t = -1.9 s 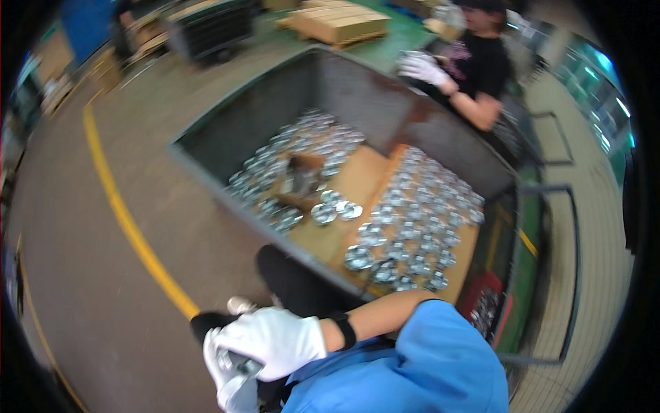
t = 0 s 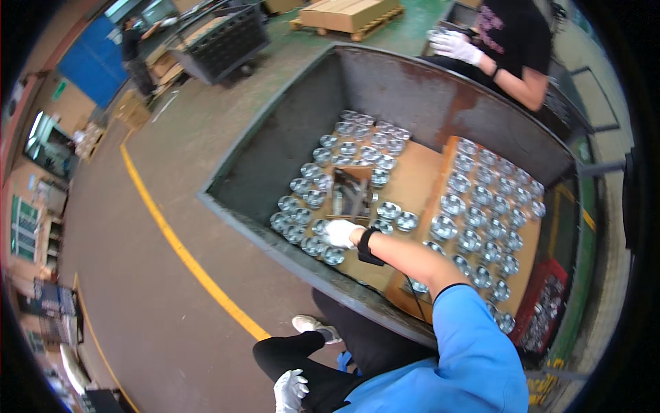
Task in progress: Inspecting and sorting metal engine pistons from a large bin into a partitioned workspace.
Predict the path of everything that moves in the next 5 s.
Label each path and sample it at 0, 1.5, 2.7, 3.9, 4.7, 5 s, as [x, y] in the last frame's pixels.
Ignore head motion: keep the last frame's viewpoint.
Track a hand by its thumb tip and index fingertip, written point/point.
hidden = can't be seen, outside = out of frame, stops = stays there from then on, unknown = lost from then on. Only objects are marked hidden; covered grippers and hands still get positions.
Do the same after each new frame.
metal engine piston: [324, 229] outside [293, 398] outside outside outside
left hand: [288, 372]/[299, 372] [297, 388]/[296, 365] [298, 394]/[306, 386] [280, 390]/[298, 372] [318, 412]/[280, 384] [339, 408]/[287, 395]
right hand: [326, 239]/[326, 237] [316, 378]/[306, 374] [312, 377]/[313, 381] [316, 389]/[295, 387] [316, 397]/[293, 386] [318, 389]/[292, 387]

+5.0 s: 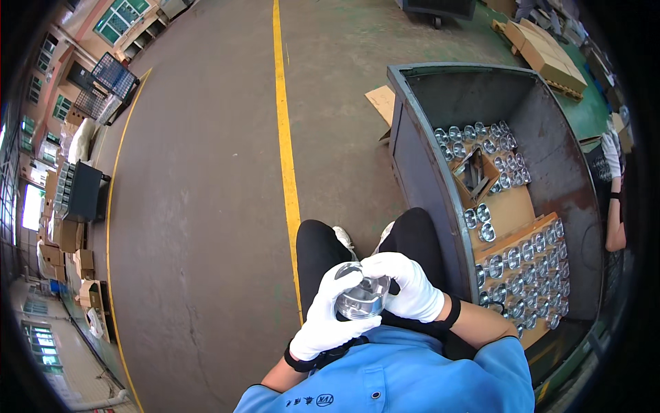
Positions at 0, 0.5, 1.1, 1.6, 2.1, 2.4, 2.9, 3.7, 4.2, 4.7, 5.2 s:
metal engine piston: [361, 293] [359, 289] [359, 296] [355, 294] [354, 291] [359, 284] [349, 269] [346, 264] [269, 326] [163, 382] [371, 240]
dark-handled deburring tool: hidden hidden hidden hidden hidden hidden hidden [499, 154] [509, 161] [453, 274] [417, 339]
left hand: [375, 323]/[356, 274] [375, 307]/[337, 263] [356, 314]/[349, 275] [352, 310]/[340, 273] [351, 301]/[343, 272] [357, 288]/[352, 269] [355, 279]/[353, 272] [339, 277]/[336, 288] [275, 324]/[279, 321] [169, 400]/[170, 361] [355, 239]/[380, 237]
right hand: [375, 290]/[369, 270] [374, 297]/[370, 272] [369, 299]/[359, 270] [364, 302]/[356, 274] [366, 303]/[363, 274] [368, 305]/[367, 270] [498, 161]/[492, 157] [489, 163]/[488, 157] [497, 181]/[517, 139] [432, 289]/[428, 279] [407, 338]/[409, 340]

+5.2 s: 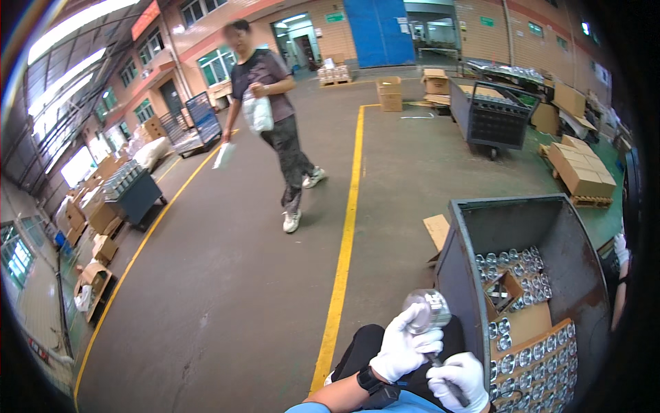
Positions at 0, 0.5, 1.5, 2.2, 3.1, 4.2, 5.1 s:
metal engine piston: [426, 311] [388, 308] [410, 361] [402, 360] [384, 319] [426, 350] [441, 375]
dark-handled deburring tool: [447, 379] [472, 363] [466, 388] [457, 389] [427, 354] hidden hidden
left hand: [416, 308]/[432, 310] [394, 319]/[384, 301] [408, 373]/[410, 354] [403, 373]/[404, 351] [383, 324]/[382, 326] [431, 352]/[433, 345] [432, 385]/[448, 361]
right hand: [440, 378]/[441, 380] [484, 362]/[465, 352] [460, 376]/[455, 384] [449, 378]/[443, 382] [429, 342]/[412, 348] [458, 352]/[455, 339] [458, 380]/[457, 367]

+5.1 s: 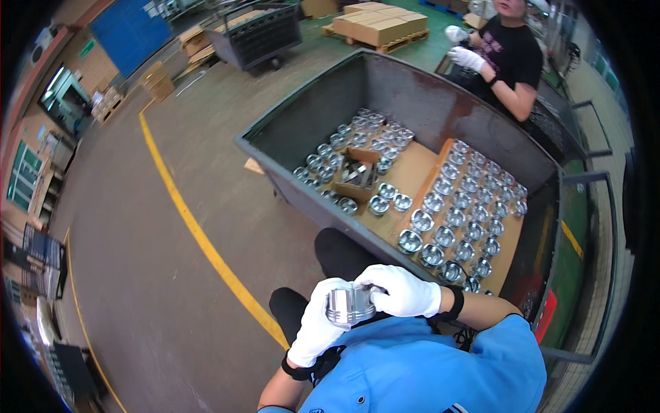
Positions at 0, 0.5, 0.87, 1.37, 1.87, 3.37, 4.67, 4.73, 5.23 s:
metal engine piston: [350, 305] [542, 234] hidden hidden hidden hidden hidden hidden hidden
metal engine piston: [378, 205] [378, 205] [378, 205] [378, 205] [378, 205] [338, 262] [300, 305] [300, 306] [292, 292]
left hand: [355, 316]/[343, 288] [315, 293]/[304, 263] [292, 291]/[279, 262] [278, 326]/[272, 306] [289, 311]/[288, 300] [311, 303]/[318, 281] [295, 314]/[271, 284] [295, 314]/[271, 284] [266, 298]/[281, 270]
right hand: [371, 295]/[356, 287] [546, 246]/[542, 244] [555, 243]/[569, 237] [471, 84]/[455, 56] [381, 173]/[379, 172] [338, 254]/[318, 260] [318, 293]/[303, 288] [318, 293]/[303, 288] [332, 249]/[317, 231]

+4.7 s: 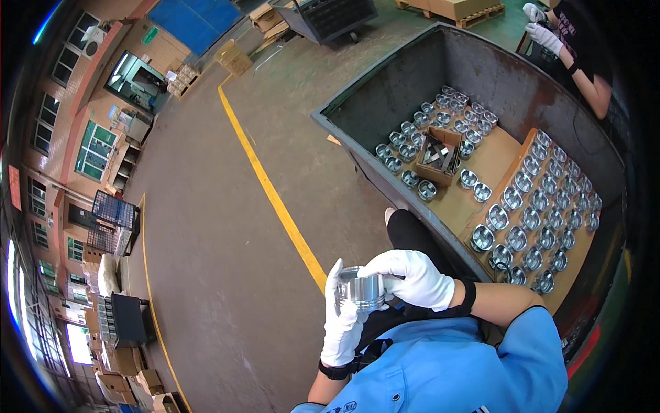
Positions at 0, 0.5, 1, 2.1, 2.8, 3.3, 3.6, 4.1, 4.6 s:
metal engine piston: [360, 290] [357, 276] [350, 257] [324, 276] [303, 280] [273, 301] [329, 288] [338, 295] [305, 281]
dark-handled deburring tool: hidden hidden hidden [459, 133] [356, 312] [403, 260] [376, 273] [373, 300] [377, 307]
left hand: [351, 299]/[338, 263] [328, 277]/[351, 250] [316, 260]/[340, 246] [307, 275]/[320, 267] [268, 303]/[280, 275] [244, 318]/[248, 296] [311, 300]/[298, 279] [330, 303]/[316, 277] [277, 290]/[301, 277]
right hand: [380, 281]/[366, 273] [402, 239]/[391, 217] [460, 151]/[460, 155] [453, 114]/[454, 123] [373, 322]/[356, 327] [412, 295]/[389, 258] [381, 287]/[370, 268] [363, 297]/[351, 294] [369, 305]/[356, 303]

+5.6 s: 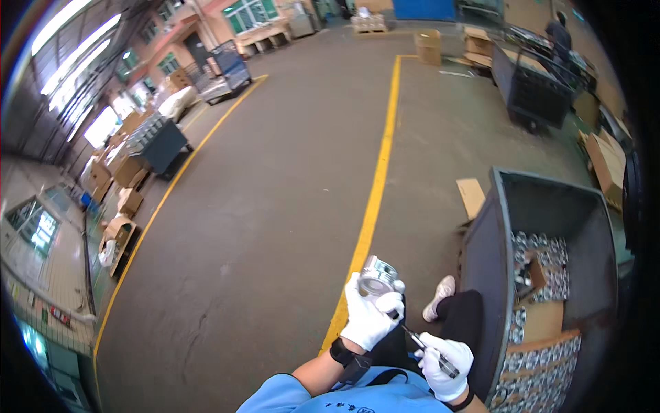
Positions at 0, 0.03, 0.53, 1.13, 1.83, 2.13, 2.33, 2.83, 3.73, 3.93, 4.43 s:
metal engine piston: [376, 278] [376, 278] [377, 276] [385, 278] [370, 294] [423, 306] [458, 325] [477, 344] hidden hidden hidden
dark-handled deburring tool: [431, 351] [429, 352] [422, 344] [524, 293] hidden hidden hidden hidden hidden hidden hidden
left hand: [359, 270]/[389, 274] [358, 271]/[388, 274] [357, 269]/[390, 280] [364, 274]/[390, 266] [364, 292]/[370, 292] [417, 297]/[428, 292] [454, 316]/[461, 299] [468, 344]/[482, 323] [441, 315]/[446, 307] [438, 321]/[443, 313] [405, 325]/[404, 319]
right hand: [429, 347]/[423, 338] [429, 347]/[423, 338] [419, 343]/[417, 332] [529, 287]/[520, 289] [521, 291]/[520, 294] [517, 300]/[525, 287] [462, 354]/[483, 317] [468, 362]/[487, 337] unknown

